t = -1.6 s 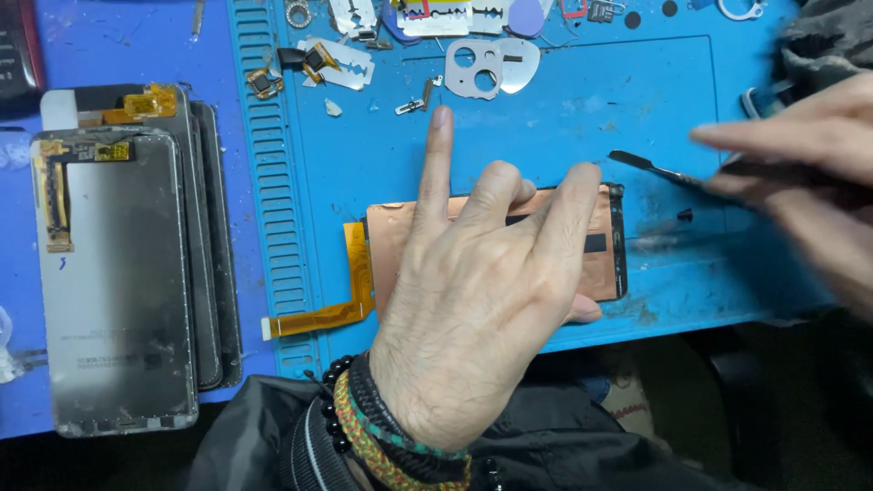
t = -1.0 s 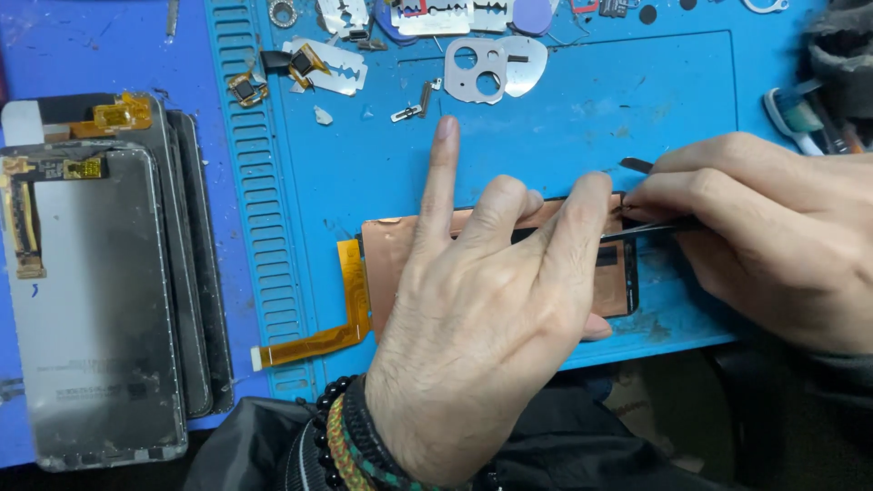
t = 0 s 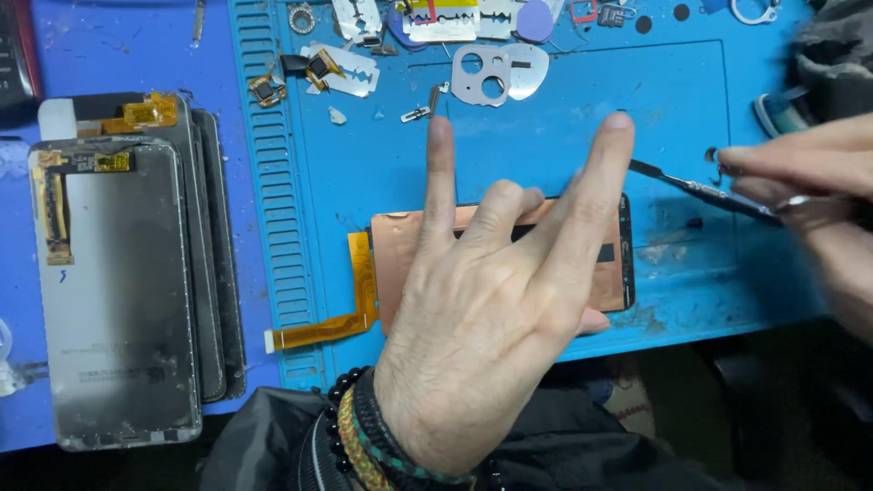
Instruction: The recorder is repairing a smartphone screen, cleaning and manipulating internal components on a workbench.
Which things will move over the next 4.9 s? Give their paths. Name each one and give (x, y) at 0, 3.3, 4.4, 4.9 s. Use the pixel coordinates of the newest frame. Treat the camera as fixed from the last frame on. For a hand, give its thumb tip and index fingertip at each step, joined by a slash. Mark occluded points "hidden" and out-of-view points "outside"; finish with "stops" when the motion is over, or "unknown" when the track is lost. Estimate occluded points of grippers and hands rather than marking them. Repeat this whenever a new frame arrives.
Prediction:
copper-backed phone screen with orange flex cable: (501, 261) (497, 283) (513, 296) (528, 293)
metal spatula pry tool: (737, 205) (737, 205) hidden outside
black curved tweezers: (839, 209) (785, 197) stops
left hand: (609, 314)/(611, 128) (598, 376)/(584, 356) (616, 339)/(593, 317) (640, 347)/(629, 206)
right hand: (764, 180)/(731, 153) (791, 312)/(770, 224) (846, 286)/(835, 215) (809, 292)/(825, 296)

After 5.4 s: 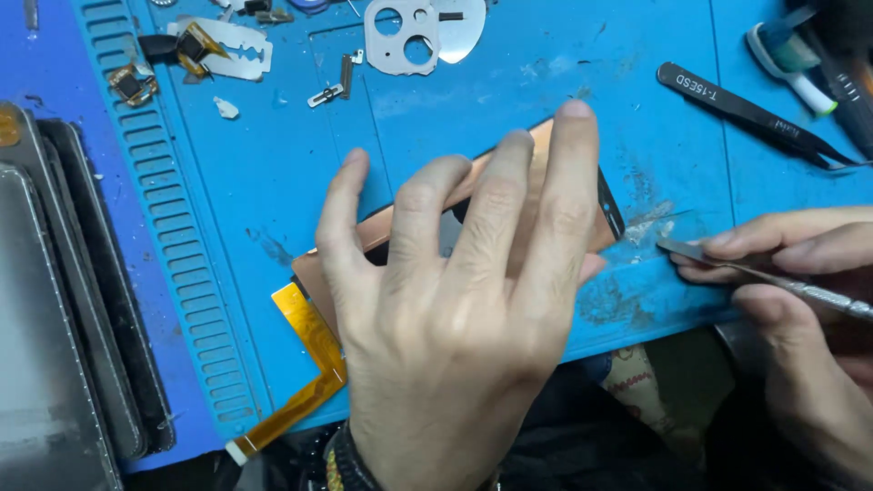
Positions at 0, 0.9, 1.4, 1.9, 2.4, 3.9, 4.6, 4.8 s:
copper-backed phone screen with orange flex cable: (458, 248) (440, 241) (450, 241) (440, 241) stops
metal spatula pry tool: (798, 289) (712, 287) (719, 291) (723, 307) (712, 290) (716, 309) (723, 305) (720, 284)
left hand: (551, 174)/(564, 108) (537, 145)/(542, 100) (580, 195)/(515, 112) (583, 201)/(512, 111) (576, 189)/(510, 109) (577, 206)/(505, 117) stops
right hand: (739, 264)/(736, 265) (684, 265)/(688, 266) (705, 314)/(689, 257) (691, 274)/(671, 244) (672, 248)/(668, 242) (662, 254)/(661, 256) (672, 264)/(643, 234) (663, 234)/(658, 256)

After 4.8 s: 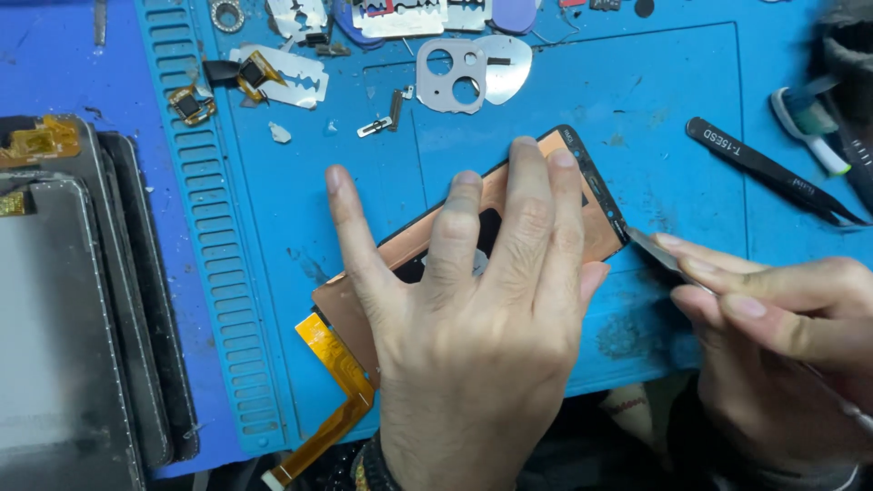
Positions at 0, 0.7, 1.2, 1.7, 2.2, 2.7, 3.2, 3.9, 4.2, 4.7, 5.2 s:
copper-backed phone screen with orange flex cable: (471, 262) (472, 266) (476, 272) (471, 269) (475, 265) (480, 265) (481, 261) (482, 261) (475, 260) (480, 260) (487, 280)
metal spatula pry tool: (750, 327) (750, 333) (757, 342) (743, 342) (747, 333) (745, 339) (742, 336) (747, 326) (737, 327) (794, 311) (759, 345)
left hand: (614, 248)/(554, 156) (615, 249)/(557, 155) (618, 254)/(561, 160) (614, 254)/(559, 159) (615, 251)/(564, 160) (615, 254)/(565, 162) (612, 254)/(568, 163) (611, 249)/(569, 159) (610, 249)/(564, 157) (607, 260)/(566, 168) (625, 268)/(601, 184)
right hand: (693, 271)/(685, 292) (683, 269)/(679, 306) (689, 272)/(674, 298) (685, 276)/(687, 319) (683, 260)/(672, 297) (689, 268)/(689, 320) (680, 272)/(672, 304) (677, 262)/(677, 277) (673, 260)/(683, 295) (717, 264)/(704, 260) (704, 295)/(709, 315)

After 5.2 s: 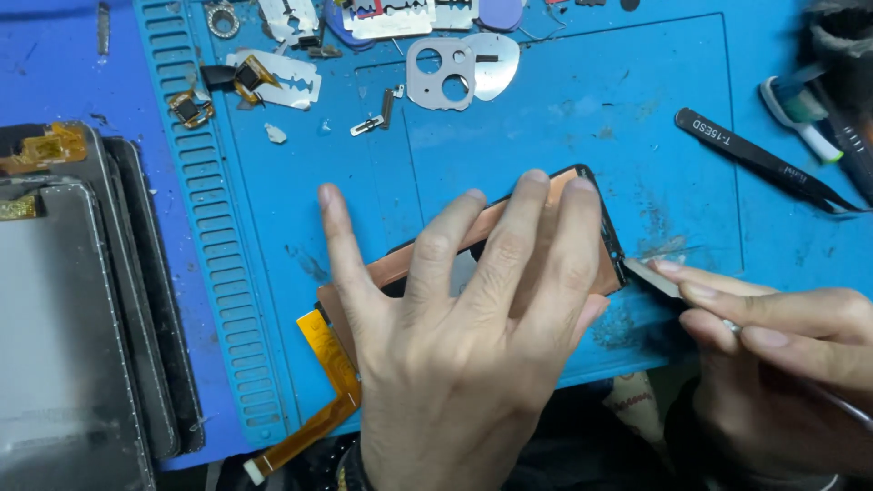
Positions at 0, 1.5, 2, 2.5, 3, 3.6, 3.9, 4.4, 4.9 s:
metal spatula pry tool: (757, 346) (738, 338) (731, 343) (746, 346) (743, 347) (742, 344) (738, 344) (743, 340) (737, 337)
left hand: (612, 269)/(576, 184) (601, 276)/(558, 187) (600, 279)/(558, 194) (603, 278)/(559, 188) (598, 279)/(553, 193) (600, 279)/(558, 196) (601, 279)/(558, 194) (596, 277)/(555, 197) (593, 278)/(551, 199)
right hand: (700, 296)/(705, 316) (681, 265)/(690, 315) (672, 267)/(672, 313) (674, 272)/(689, 318) (670, 281)/(691, 320) (672, 267)/(691, 320) (669, 269)/(664, 302) (664, 273)/(698, 316) (658, 279)/(684, 316)

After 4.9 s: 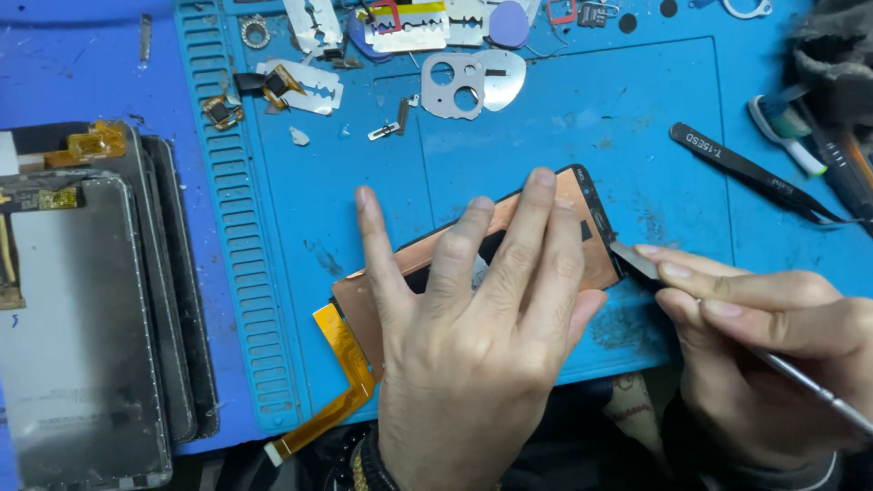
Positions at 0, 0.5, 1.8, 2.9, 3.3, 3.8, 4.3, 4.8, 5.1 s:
metal spatula pry tool: (743, 342) (742, 346) (740, 339) (733, 353) (731, 352) (728, 351) (723, 345) stops
right hand: (666, 286)/(692, 321) (674, 289)/(690, 325) (668, 297)/(712, 320) (662, 298)/(682, 300) (664, 308)/(682, 300) (666, 295)/(680, 302) (664, 287)/(677, 301) (666, 273)/(679, 309) (646, 280)/(700, 308)

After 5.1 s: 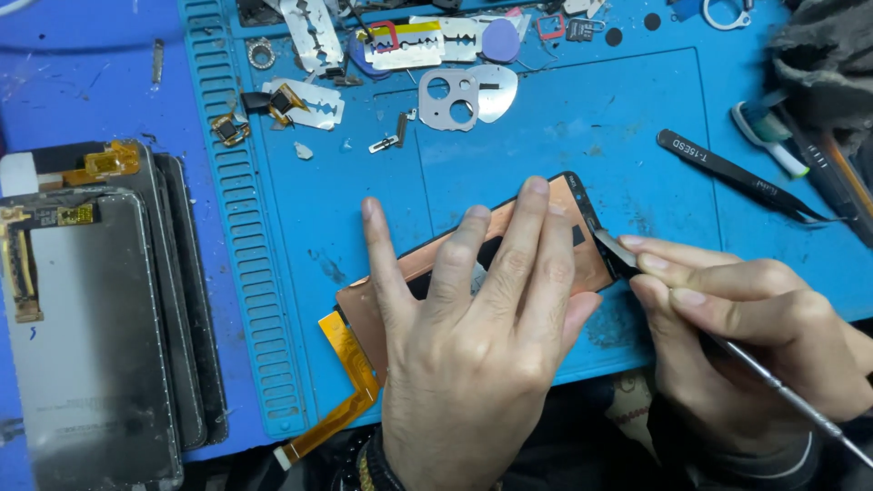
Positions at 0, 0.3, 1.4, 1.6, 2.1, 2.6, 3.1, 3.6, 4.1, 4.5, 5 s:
metal spatula pry tool: (718, 340) (746, 343) (740, 346) (735, 332) (713, 337) (722, 335) (732, 340) (730, 336) (794, 278) (756, 278) (740, 306)
right hand: (642, 283)/(695, 308) (666, 287)/(726, 318) (660, 282)/(722, 318) (654, 274)/(715, 315) (645, 284)/(693, 304) (650, 282)/(690, 290) (658, 278)/(678, 318) (650, 282)/(708, 311) (715, 232)/(754, 245) (674, 233)/(722, 248) (680, 241)/(675, 278)

